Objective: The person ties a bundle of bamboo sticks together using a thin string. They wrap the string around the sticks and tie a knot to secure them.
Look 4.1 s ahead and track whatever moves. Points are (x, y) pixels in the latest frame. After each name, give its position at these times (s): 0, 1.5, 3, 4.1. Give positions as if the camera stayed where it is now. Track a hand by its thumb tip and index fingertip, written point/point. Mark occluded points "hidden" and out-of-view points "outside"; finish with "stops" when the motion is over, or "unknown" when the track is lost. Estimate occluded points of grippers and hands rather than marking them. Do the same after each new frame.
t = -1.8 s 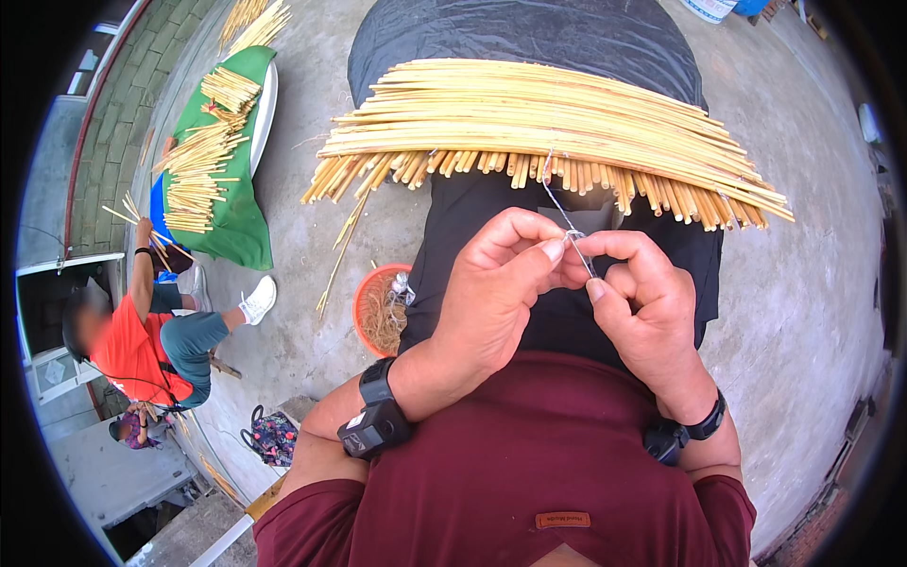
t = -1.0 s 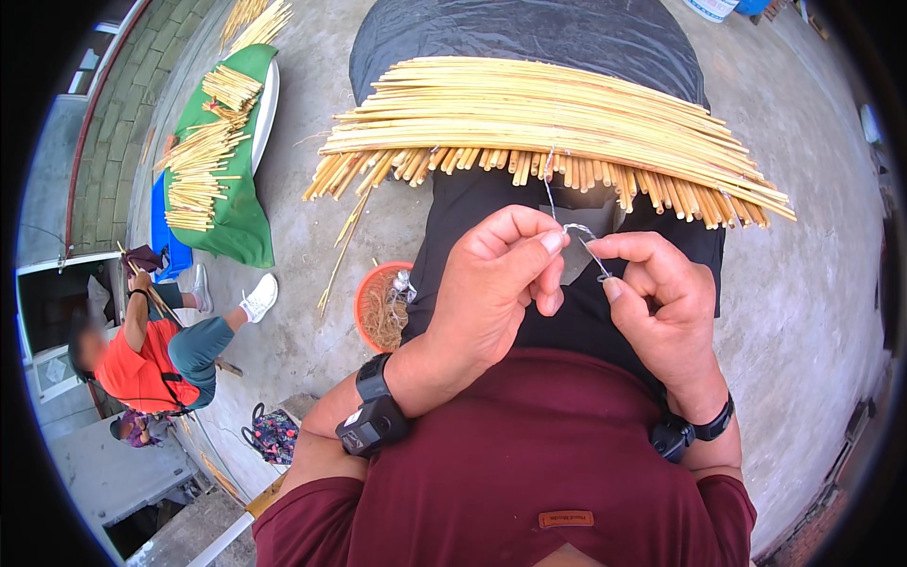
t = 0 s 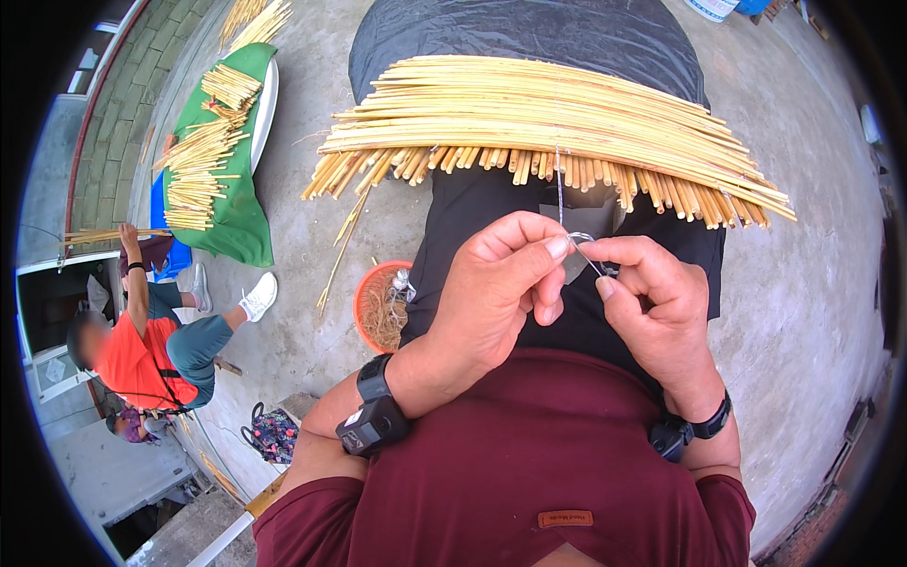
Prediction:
thin white string: (571, 235) (571, 225) (574, 230) (576, 212)
metal sewing needle: (590, 262) (585, 256) (591, 263) (592, 239)
right hand: (604, 287)/(593, 249) (602, 276)/(590, 244) (605, 280)/(589, 248) (608, 258)/(597, 229)

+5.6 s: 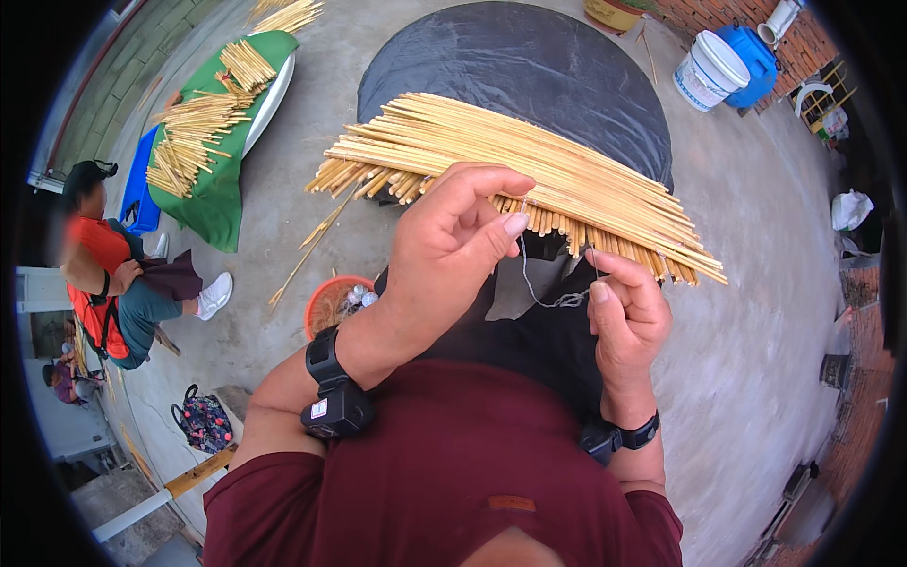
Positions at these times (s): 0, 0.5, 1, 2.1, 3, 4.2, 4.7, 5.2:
thin white string: (527, 281) (566, 339) (484, 323) (482, 320) (499, 344) (507, 351) (531, 340) (522, 342)
metal sewing needle: (595, 266) (618, 428) (596, 374) hidden hidden (708, 341) (563, 336) (530, 361)
left hand: (514, 223)/(521, 191) (533, 286)/(550, 292) (465, 286)/(473, 289) (467, 319)/(472, 320) (494, 336)/(498, 346) (483, 327)/(489, 327) (523, 343)/(527, 341) (515, 347)/(518, 346)
right hand: (590, 287)/(591, 253) (624, 420)/(625, 418) (622, 340)/(623, 317) (493, 311)/(495, 319) (534, 305)/(522, 307) (728, 343)/(723, 346) (568, 350)/(573, 345) (536, 379)/(530, 359)

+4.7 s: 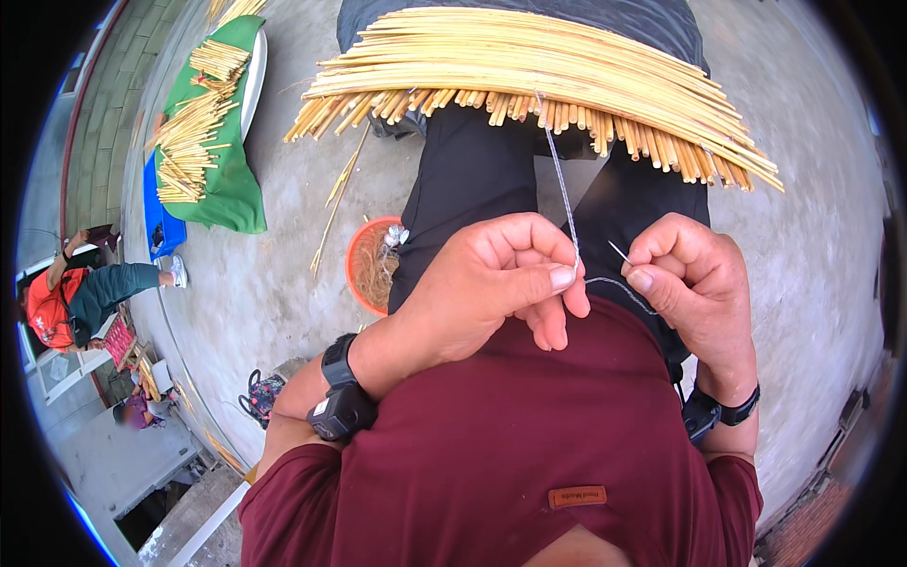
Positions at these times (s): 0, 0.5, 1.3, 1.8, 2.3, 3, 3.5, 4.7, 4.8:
thin white string: (577, 264) (566, 267) (576, 257) (580, 255) (580, 254) (576, 254) (554, 269) (502, 224) (503, 225)
metal sewing needle: (619, 252) (581, 289) (587, 285) (589, 281) (588, 280) (587, 280) (669, 234) (525, 192) (530, 197)
right hand: (629, 272)/(634, 264) (591, 313)/(580, 289) (595, 310)/(587, 290) (597, 308)/(589, 284) (597, 303)/(588, 281) (595, 301)/(588, 281) (661, 253)/(665, 249) (533, 183)/(536, 178) (537, 187)/(541, 183)

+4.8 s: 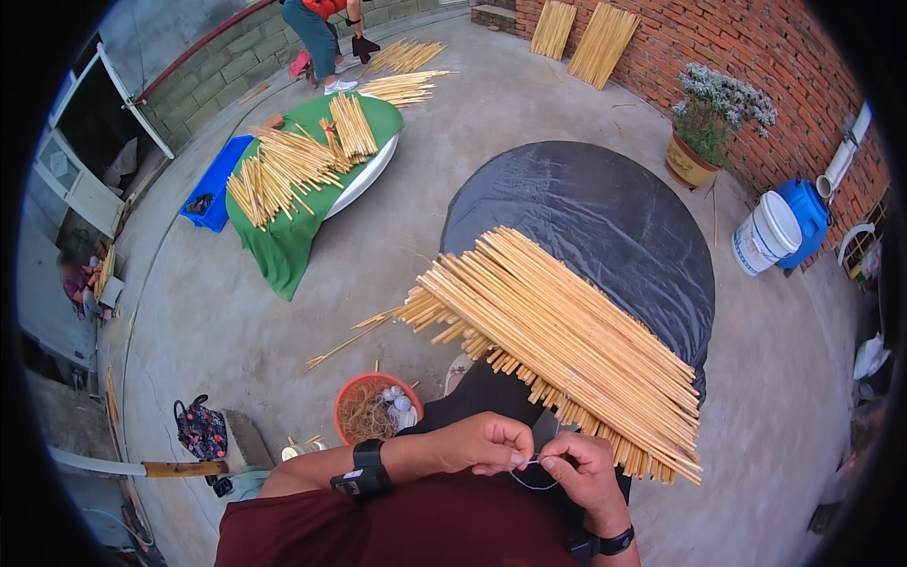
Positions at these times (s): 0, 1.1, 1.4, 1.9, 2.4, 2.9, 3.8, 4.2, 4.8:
thin white string: (516, 473) (581, 477) (562, 477) (520, 486) (501, 484) (513, 480) stops
metal sewing needle: (534, 461) (590, 470) (568, 468) (533, 482) (509, 478) (540, 483) (522, 496) stops
left hand: (525, 460)/(522, 466) (568, 475)/(569, 481) (554, 471)/(554, 476) (517, 484)/(523, 480) (495, 484)/(499, 482) (508, 478)/(510, 480) stops
right hand: (543, 462)/(545, 459) (596, 469)/(593, 464) (576, 468)/(577, 461) (547, 476)/(551, 479) (515, 469)/(520, 474) (550, 498)/(542, 486) (526, 510)/(524, 495) stops

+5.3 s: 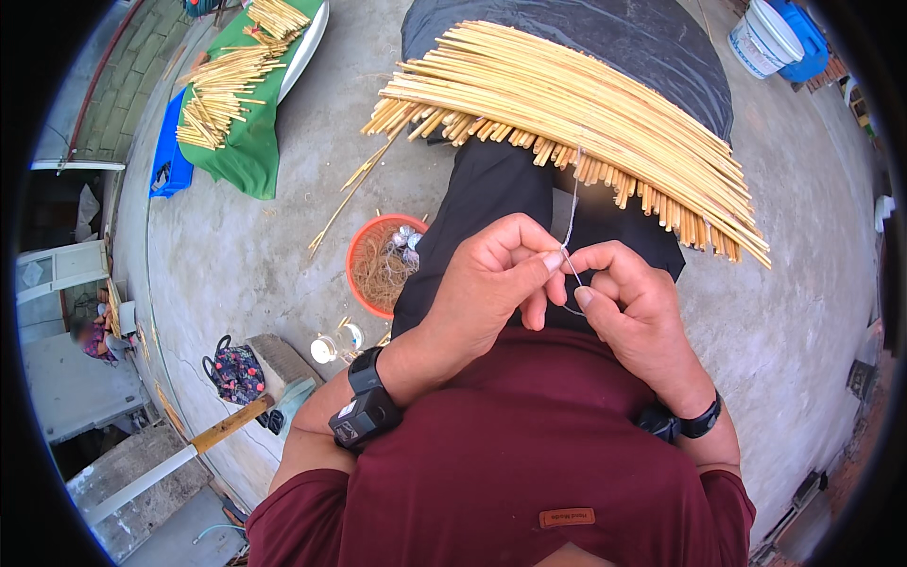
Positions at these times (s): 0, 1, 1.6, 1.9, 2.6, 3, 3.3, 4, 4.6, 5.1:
thin white string: (564, 249) (562, 236) (568, 232) (568, 234) (561, 237) (560, 238) (558, 240) (552, 272) (527, 262) (522, 257)
metal sewing needle: (574, 271) (576, 257) (582, 247) (582, 253) (578, 262) (576, 265) (571, 261) (634, 234) (553, 265) (531, 255)
right hand: (582, 294)/(575, 270) (587, 278)/(583, 255) (589, 273)/(580, 223) (592, 277)/(580, 233) (592, 276)/(575, 241) (602, 278)/(575, 246) (597, 278)/(573, 248) (622, 250)/(628, 252) (577, 268)/(568, 255) (559, 256)/(545, 243)

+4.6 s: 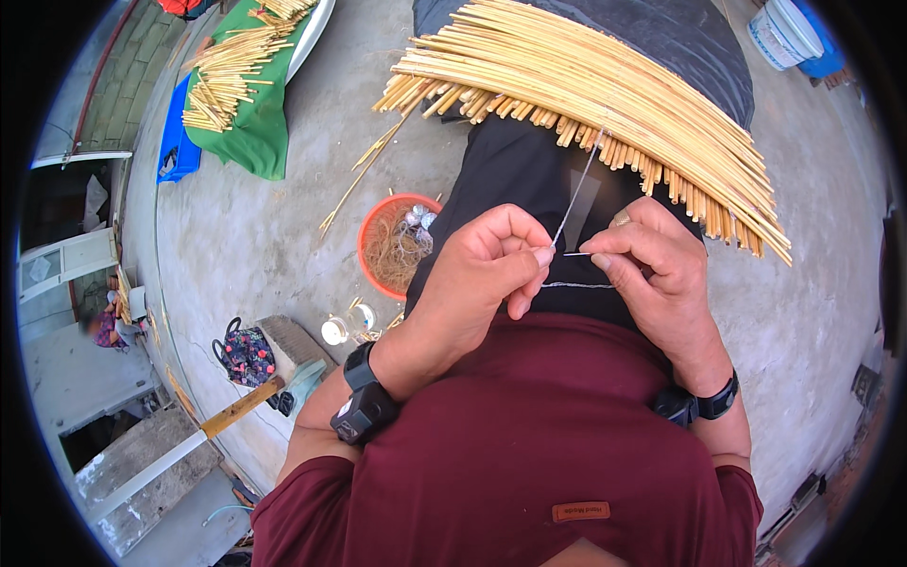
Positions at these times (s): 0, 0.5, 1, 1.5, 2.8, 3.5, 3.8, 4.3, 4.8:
thin white string: (551, 249) (547, 244) (547, 245) (548, 245) (552, 247) (554, 247) (553, 247) (556, 255) (533, 268)
metal sewing needle: (578, 254) (555, 241) (555, 243) (557, 243) (561, 245) (561, 244) (560, 246) (563, 251) (573, 229)
right hand: (603, 257)/(595, 244) (585, 244)/(571, 230) (587, 243)/(571, 231) (587, 241)/(573, 227) (582, 246)/(574, 235) (590, 241)/(580, 230) (591, 239)/(578, 232) (583, 243)/(571, 242) (582, 242)/(582, 240)

